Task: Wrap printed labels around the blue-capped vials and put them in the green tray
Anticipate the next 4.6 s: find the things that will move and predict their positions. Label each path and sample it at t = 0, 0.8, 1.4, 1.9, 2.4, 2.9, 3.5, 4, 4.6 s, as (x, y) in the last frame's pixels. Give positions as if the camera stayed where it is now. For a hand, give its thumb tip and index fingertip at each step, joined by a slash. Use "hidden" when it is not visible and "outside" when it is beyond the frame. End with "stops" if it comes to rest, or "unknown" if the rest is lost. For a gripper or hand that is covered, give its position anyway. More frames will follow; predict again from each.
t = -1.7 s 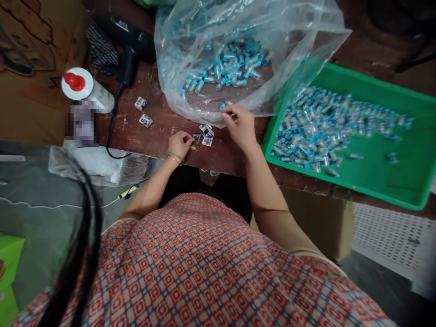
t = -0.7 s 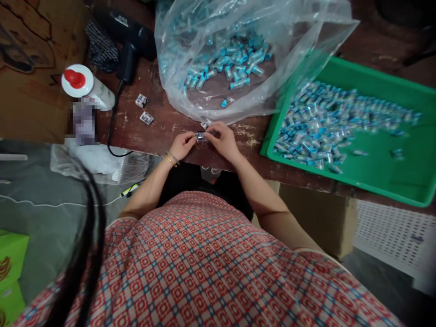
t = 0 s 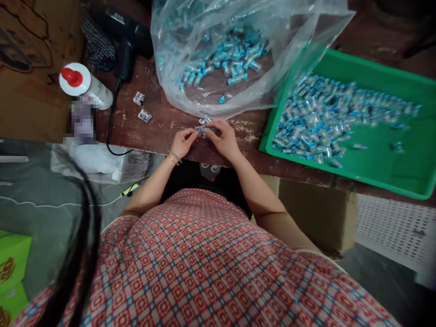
blue-capped clear vial: hidden (216, 122) (210, 136) (207, 140) hidden hidden hidden hidden hidden
blue-capped clear vial: hidden hidden hidden hidden hidden hidden hidden (227, 72) (207, 125)
small printed label: (200, 131) (206, 135) (207, 139) (206, 141) hidden hidden hidden hidden hidden
small printed label: hidden hidden hidden hidden hidden (207, 133) (206, 132) (197, 130) (207, 137)
left hand: (201, 131)/(198, 139) (203, 134)/(198, 137) (209, 138)/(210, 141) (209, 139)/(209, 142) (203, 132)/(202, 131) (205, 138)/(204, 134) (206, 133)/(204, 134) (200, 131)/(194, 134) (209, 140)/(205, 138)
right hand: (206, 129)/(206, 129) (219, 120)/(216, 116) (207, 138)/(208, 136) (204, 144)/(206, 142) (285, 116)/(305, 108) (211, 136)/(209, 135) (209, 131)/(206, 131) (222, 84)/(219, 75) (206, 128)/(208, 125)

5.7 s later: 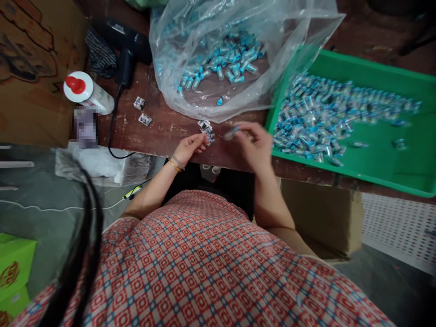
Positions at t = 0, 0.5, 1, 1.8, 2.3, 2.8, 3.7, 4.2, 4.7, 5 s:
blue-capped clear vial: hidden hidden hidden hidden (226, 76) (205, 125) (210, 137) (211, 139) (212, 141) (227, 129)
small printed label: hidden hidden hidden (204, 130) (188, 126) stops
small printed label: hidden hidden hidden hidden hidden (204, 135) (208, 142) (210, 143) (208, 145) (206, 143)
left hand: (205, 136)/(207, 139) (200, 142)/(201, 141) (205, 138)/(201, 143) (202, 132)/(198, 129) (193, 128)/(189, 132) (203, 138)/(197, 141) (210, 144)/(211, 146) (212, 145)/(211, 145) (210, 146)/(207, 144) (208, 142)/(204, 143)
right hand: (242, 132)/(241, 131) (208, 143)/(207, 142) (206, 142)/(204, 138) (205, 125)/(203, 126) (219, 73)/(223, 73) (205, 127)/(203, 123) (212, 137)/(213, 136) (213, 141)/(214, 141) (215, 138)/(217, 139) (231, 128)/(233, 130)

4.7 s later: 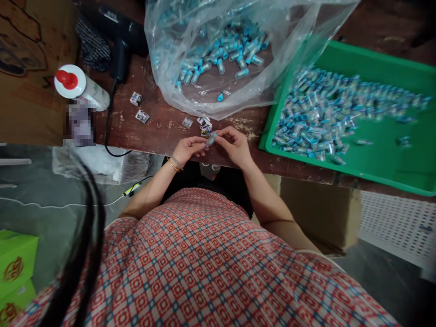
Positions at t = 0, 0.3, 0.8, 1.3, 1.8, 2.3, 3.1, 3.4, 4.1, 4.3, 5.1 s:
blue-capped clear vial: (211, 140) (228, 127) (217, 135) (216, 141) (220, 135) (216, 140) (216, 136) (222, 132) (226, 132) (220, 142) (226, 135)
right hand: (214, 137)/(216, 138) (232, 126)/(234, 128) (219, 133)/(223, 134) (211, 143)/(209, 141) (220, 128)/(220, 128) (212, 140)/(212, 140) (219, 134)/(221, 129) (222, 132)/(227, 130) (228, 133)/(226, 131) (221, 140)/(216, 142) (228, 137)/(228, 132)

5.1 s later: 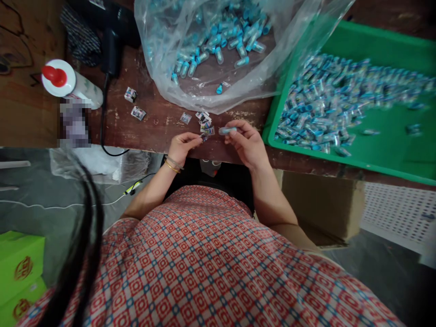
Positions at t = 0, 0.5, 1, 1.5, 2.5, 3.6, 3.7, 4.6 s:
blue-capped clear vial: (227, 131) (218, 137) (218, 140) (219, 139) (215, 146) (225, 126) (237, 103) (211, 83)
small printed label: (204, 138) (209, 145) (211, 148) (212, 146) (213, 148) (206, 137) (204, 132) (201, 131)
left hand: (205, 139)/(201, 141) (211, 146)/(205, 145) (211, 149)/(205, 150) (210, 149)/(204, 150) (213, 145)/(213, 148) (207, 138)/(201, 142) (201, 135)/(197, 139) (198, 132)/(194, 135)
right hand: (228, 133)/(229, 127) (217, 139)/(217, 130) (220, 140)/(226, 135) (223, 139)/(228, 134) (215, 144)/(218, 145) (231, 121)/(233, 124) (237, 100)/(239, 104) (211, 122)/(209, 122)

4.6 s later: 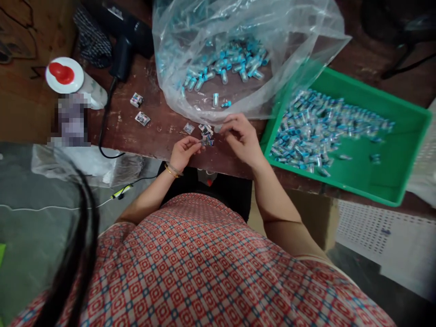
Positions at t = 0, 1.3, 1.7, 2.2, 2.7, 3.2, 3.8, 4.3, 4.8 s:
blue-capped clear vial: (222, 130) (218, 144) (211, 150) (218, 146) (213, 150) (212, 153) (213, 154) (214, 160) (231, 145)
small printed label: (206, 143) (205, 149) (208, 154) (206, 153) (210, 152) (210, 156) (211, 157) (210, 161) (207, 156)
left hand: (205, 144)/(199, 145) (208, 150)/(200, 155) (213, 156)/(204, 157) (207, 152)/(200, 157) (213, 153)/(206, 156) (212, 156)/(204, 158) (212, 157)/(204, 158) (213, 160)/(206, 162) (207, 156)/(199, 159)
right hand: (218, 136)/(216, 136) (217, 146)/(214, 148) (210, 155)/(208, 155) (220, 147)/(218, 149) (213, 151)/(210, 152) (210, 155)/(209, 153) (211, 157)/(208, 156) (213, 161)/(211, 162) (229, 149)/(225, 144)

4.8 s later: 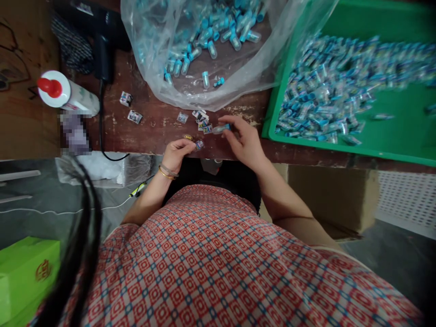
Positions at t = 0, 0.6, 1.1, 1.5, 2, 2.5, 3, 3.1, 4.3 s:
blue-capped clear vial: (221, 128) (213, 139) (211, 144) (208, 151) (210, 150) (209, 152) hidden hidden (207, 153)
small printed label: (200, 144) (206, 146) (209, 147) (207, 154) (209, 152) (209, 153) hidden hidden (206, 155)
left hand: (199, 144)/(193, 149) (205, 147)/(199, 148) (206, 150)/(208, 148) (209, 150)/(209, 153) (210, 150)/(211, 149) (213, 151)/(213, 152) (214, 156)/(214, 153) (214, 154)/(215, 150) (209, 141)/(215, 150)
right hand: (220, 132)/(215, 128) (213, 138)/(214, 133) (212, 140)/(218, 140) (210, 149)/(215, 148) (211, 148)/(215, 150) (210, 155)/(210, 154) (206, 161)/(205, 161) (208, 158)/(207, 158) (207, 162)/(207, 152)

